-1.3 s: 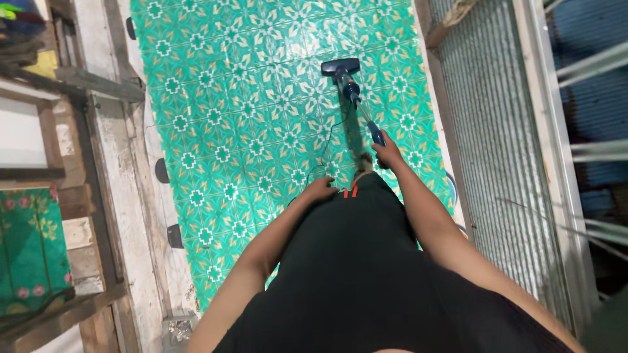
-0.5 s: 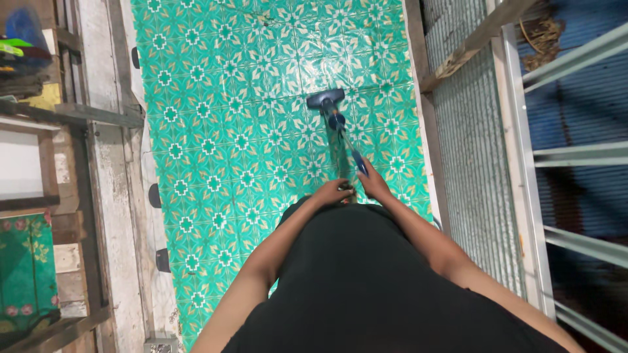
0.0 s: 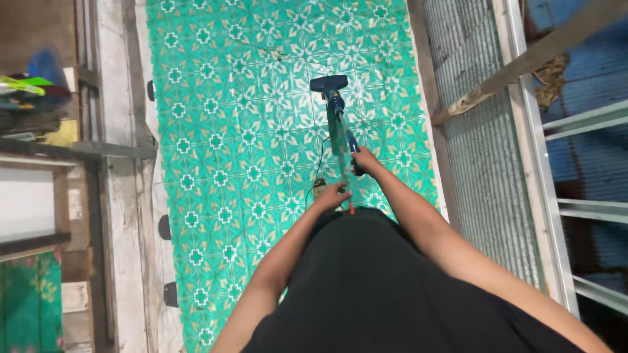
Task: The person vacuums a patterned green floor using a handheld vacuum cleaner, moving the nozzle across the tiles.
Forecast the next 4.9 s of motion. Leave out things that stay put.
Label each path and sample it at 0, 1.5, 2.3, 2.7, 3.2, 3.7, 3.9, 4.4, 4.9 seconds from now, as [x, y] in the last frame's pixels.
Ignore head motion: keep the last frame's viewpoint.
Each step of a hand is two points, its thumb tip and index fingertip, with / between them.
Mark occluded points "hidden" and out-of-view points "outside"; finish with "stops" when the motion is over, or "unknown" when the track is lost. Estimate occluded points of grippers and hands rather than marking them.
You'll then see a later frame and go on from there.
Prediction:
dark blue corded stick vacuum cleaner: [339, 112] [351, 41] outside [316, 8] outside outside [308, 16] outside outside
left hand: [355, 192]/[348, 180] [352, 89]/[348, 102] [356, 25]/[355, 37] [326, 59]/[321, 70] [335, 35]/[334, 48] [320, 42]/[316, 50] [310, 72]/[304, 76] [303, 48]/[299, 54] [303, 33]/[307, 51]
right hand: [347, 143]/[349, 146] [383, 81]/[380, 79] [378, 63]/[374, 61] [355, 53]/[352, 52] [343, 48]/[335, 35] [332, 48]/[311, 32] [326, 64]/[302, 55] [321, 54]/[308, 47] [325, 54]/[309, 40]

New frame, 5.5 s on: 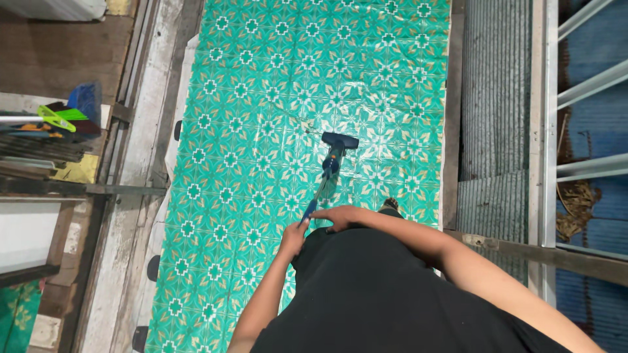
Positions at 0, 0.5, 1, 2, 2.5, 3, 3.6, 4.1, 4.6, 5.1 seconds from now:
dark blue corded stick vacuum cleaner: [328, 172] [342, 141] [338, 155] [348, 136] [354, 125] [362, 98] [365, 99] [373, 57] [376, 67] [364, 11]
left hand: [306, 220]/[307, 231] [331, 180]/[332, 191] [329, 197]/[331, 207] [333, 174]/[333, 185] [338, 166]/[339, 177] [348, 137]/[350, 150] [351, 140]/[353, 155] [380, 98]/[382, 107] [368, 99]/[366, 99] [373, 66]/[380, 43]
right hand: [330, 233]/[309, 215] [341, 210]/[334, 183] [337, 215]/[329, 190] [346, 191]/[339, 165] [349, 177]/[340, 152] [360, 159]/[350, 137] [361, 151]/[352, 136] [375, 92]/[374, 100] [403, 108]/[406, 117] [377, 39]/[379, 49]

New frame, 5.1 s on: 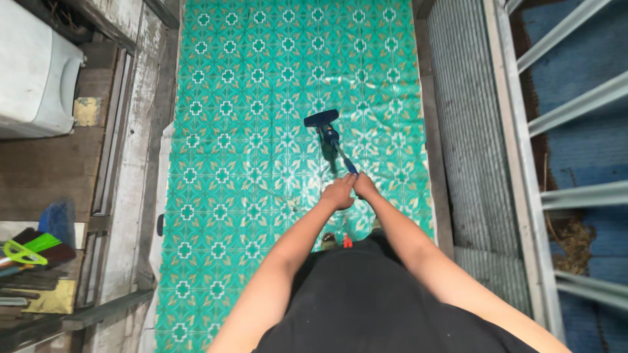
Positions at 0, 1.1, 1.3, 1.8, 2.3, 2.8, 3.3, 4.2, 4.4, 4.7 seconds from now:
dark blue corded stick vacuum cleaner: [335, 143] [348, 166] [337, 141] [354, 179] [357, 184] [336, 142] [351, 177] [345, 164] [355, 187] [349, 174]
left hand: [352, 202]/[355, 176] [357, 223]/[364, 199] [355, 202]/[358, 180] [366, 228]/[371, 204] [374, 225]/[379, 202] [356, 187]/[354, 162] [369, 232]/[373, 207] [358, 208]/[357, 188] [361, 221]/[365, 201] [366, 220]/[369, 199]
right hand: [351, 172]/[355, 176] [372, 200]/[382, 203] [350, 167]/[360, 170] [386, 222]/[391, 211] [388, 225]/[395, 214] [352, 161]/[354, 153] [374, 219]/[379, 208] [366, 199]/[370, 191] [386, 230]/[390, 219] [374, 208]/[378, 200]

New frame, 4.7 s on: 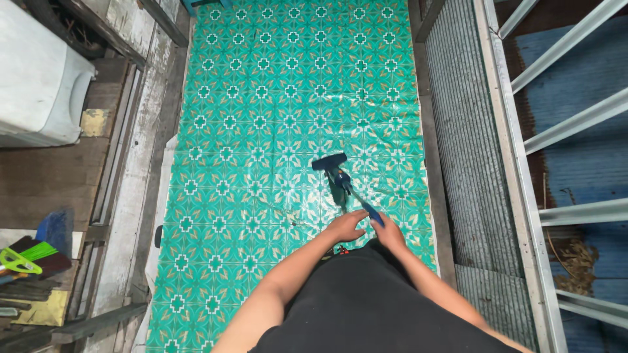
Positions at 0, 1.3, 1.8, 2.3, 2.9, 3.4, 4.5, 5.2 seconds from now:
dark blue corded stick vacuum cleaner: [347, 186] [339, 169] [343, 181] [348, 193] [342, 147] [371, 176] [373, 156] [349, 110]
left hand: [363, 232]/[367, 212] [360, 226]/[360, 207] [356, 227]/[356, 207] [356, 235]/[358, 216] [356, 203]/[357, 185] [375, 197]/[379, 180] [358, 178]/[360, 162] [346, 177]/[346, 161]
right hand: [371, 220]/[376, 213] [359, 202]/[362, 192] [370, 222]/[374, 213] [375, 240]/[380, 231] [367, 178]/[375, 174] [411, 224]/[410, 226] [408, 207]/[407, 208] [367, 137]/[373, 132]

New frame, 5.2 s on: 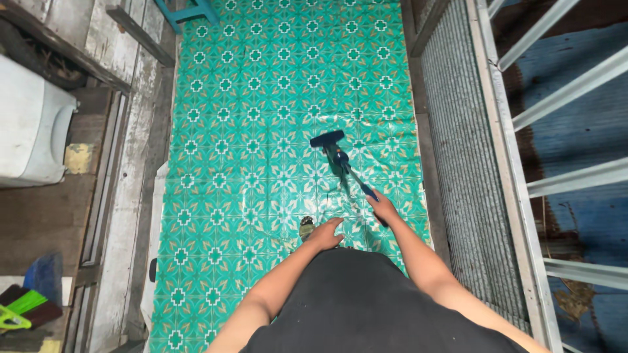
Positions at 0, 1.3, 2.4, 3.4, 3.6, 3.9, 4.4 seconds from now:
dark blue corded stick vacuum cleaner: [344, 164] [348, 187] [357, 212] [327, 182] [326, 182] [313, 151] [297, 116]
left hand: [343, 237]/[342, 218] [343, 246]/[342, 230] [372, 257]/[384, 235] [341, 221]/[357, 198] [335, 217]/[349, 196] [329, 204]/[338, 181] [296, 147]/[293, 143]
right hand: [364, 195]/[370, 185] [383, 222]/[389, 207] [401, 268]/[402, 259] [363, 233]/[369, 216] [361, 235]/[367, 220] [334, 190]/[343, 176] [296, 149]/[294, 160]

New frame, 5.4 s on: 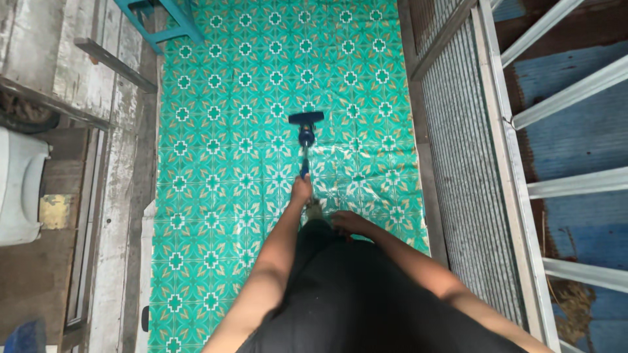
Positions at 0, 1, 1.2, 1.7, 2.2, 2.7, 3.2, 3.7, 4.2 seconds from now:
dark blue corded stick vacuum cleaner: [306, 146] [299, 78] [297, 68] [299, 68] [303, 15] [308, 31] outside outside outside
left hand: [308, 170]/[304, 178] [306, 104]/[301, 112] [301, 89]/[295, 98] [294, 106]/[293, 118] [301, 37]/[300, 56] [296, 72]/[298, 96] [298, 21]/[295, 40] outside outside/[281, 16]
right hand: [332, 221]/[328, 217] [321, 141]/[320, 140] [321, 129]/[320, 130] [317, 109]/[316, 111] [339, 67]/[337, 70] [343, 57]/[340, 62] [346, 32]/[344, 39] outside/[339, 5] outside

